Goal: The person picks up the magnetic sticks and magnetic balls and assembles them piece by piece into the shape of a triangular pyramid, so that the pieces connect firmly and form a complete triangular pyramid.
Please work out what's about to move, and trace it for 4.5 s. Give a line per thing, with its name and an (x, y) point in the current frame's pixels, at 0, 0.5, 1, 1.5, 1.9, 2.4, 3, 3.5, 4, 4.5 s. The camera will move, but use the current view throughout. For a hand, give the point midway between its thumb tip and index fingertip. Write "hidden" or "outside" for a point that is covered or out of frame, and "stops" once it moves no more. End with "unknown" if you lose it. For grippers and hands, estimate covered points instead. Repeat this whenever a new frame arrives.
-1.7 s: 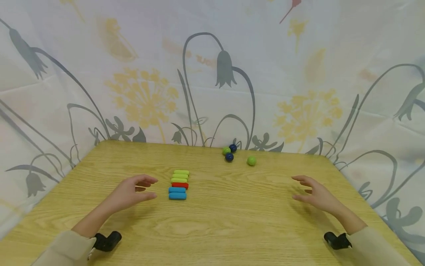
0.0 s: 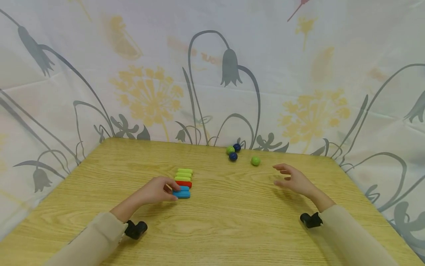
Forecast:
light blue magnetic stick: (182, 195) (182, 197) (188, 198) (197, 196) (202, 196) (204, 195) (207, 191) (211, 191) (214, 193) (216, 194)
green magnetic ball: (256, 161) (256, 161) (256, 161) (256, 161) (255, 161) (256, 166) (253, 176) (246, 184) (239, 189) (230, 193)
left hand: (181, 194) (182, 197) (188, 198) (197, 197) (201, 196) (203, 195) (206, 192) (209, 191) (213, 193) (216, 195)
right hand: (274, 173) (269, 168) (264, 162) (258, 159) (256, 160) (257, 164) (254, 175) (247, 183) (240, 188) (232, 192)

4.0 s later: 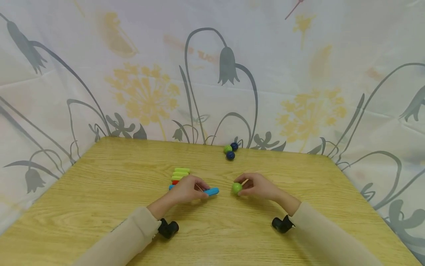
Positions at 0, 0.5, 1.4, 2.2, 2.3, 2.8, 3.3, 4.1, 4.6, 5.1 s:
light blue magnetic stick: (211, 192) (214, 193) (217, 196) (213, 205) (212, 206) (210, 212) (209, 219) (192, 231) (185, 233) (185, 234)
light blue magnetic stick: (171, 188) (171, 188) (171, 188) (171, 188) (171, 188) (171, 188) (171, 188) (171, 188) (177, 188) (180, 189)
green magnetic ball: (236, 188) (228, 192) (227, 192) (220, 193) (218, 194) (214, 197) (210, 202) (191, 212) (182, 215) (181, 215)
left hand: (210, 193) (213, 194) (216, 198) (216, 202) (216, 202) (216, 196) (211, 201) (196, 210) (187, 213) (186, 213)
right hand: (237, 187) (230, 192) (230, 190) (226, 191) (225, 191) (225, 189) (218, 184) (196, 181) (181, 183) (182, 187)

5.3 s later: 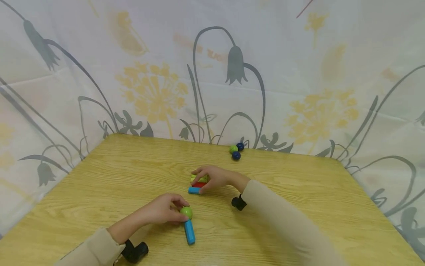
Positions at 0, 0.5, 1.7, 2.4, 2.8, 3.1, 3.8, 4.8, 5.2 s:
light blue magnetic stick: (189, 232) (200, 224) (209, 222) stops
light blue magnetic stick: (195, 191) (232, 200) (254, 203) (250, 207) (240, 207) (233, 208) stops
red magnetic stick: (199, 185) (237, 195) (256, 197) stops
yellow-green magnetic stick: (201, 180) (237, 190) (254, 191) stops
pair of yellow-green magnetic sticks: (197, 177) (233, 185) (255, 184) stops
green magnetic ball: (186, 213) (197, 206) (213, 206) stops
left hand: (191, 211) (202, 205) (217, 203) stops
right hand: (198, 188) (233, 198) (259, 205) (253, 208) (244, 207) (236, 208) (236, 203) (240, 168) (240, 159)

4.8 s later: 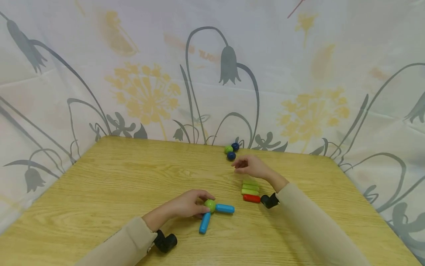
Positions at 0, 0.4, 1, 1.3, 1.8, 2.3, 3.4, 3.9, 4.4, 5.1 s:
light blue magnetic stick: (205, 223) (205, 223) (205, 223) (207, 224) (208, 224) (209, 221) (210, 220) (211, 220) (212, 221) (217, 221)
red magnetic stick: (252, 198) (252, 198) (252, 198) (252, 198) (252, 198) (252, 198) (252, 198) (252, 198) (253, 198) (246, 208)
dark blue magnetic ball: (231, 156) (231, 156) (235, 160) (240, 166) (237, 175) (236, 191) (236, 204) (237, 205) (236, 204) (233, 198)
right hand: (235, 168) (235, 159) (235, 158) (240, 166) (238, 175) (237, 190) (238, 205) (248, 198) (255, 198) (247, 209)

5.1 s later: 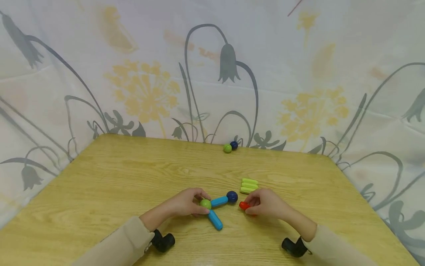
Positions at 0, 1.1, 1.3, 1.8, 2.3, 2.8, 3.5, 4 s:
red magnetic stick: (244, 206) (235, 212) (235, 212) (236, 213) (236, 213) (236, 213) (236, 210) (235, 209)
green magnetic ball: (227, 149) (227, 149) (227, 149) (227, 149) (227, 149) (227, 149) (230, 168) (232, 178)
right hand: (246, 208) (242, 194) (244, 182) (239, 162) (231, 151) (234, 152) (230, 167) (232, 177)

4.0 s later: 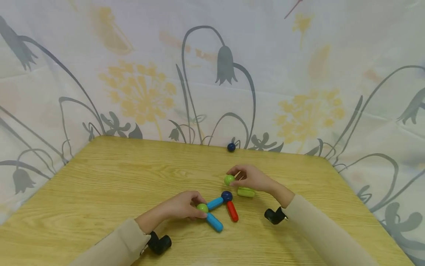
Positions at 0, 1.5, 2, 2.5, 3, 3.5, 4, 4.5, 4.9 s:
green magnetic ball: (229, 180) (232, 225) (231, 224) (230, 224) (233, 222) stops
right hand: (230, 179) (232, 226) (230, 221) (233, 218) (250, 195) (250, 195) (249, 199) (248, 200) (240, 194)

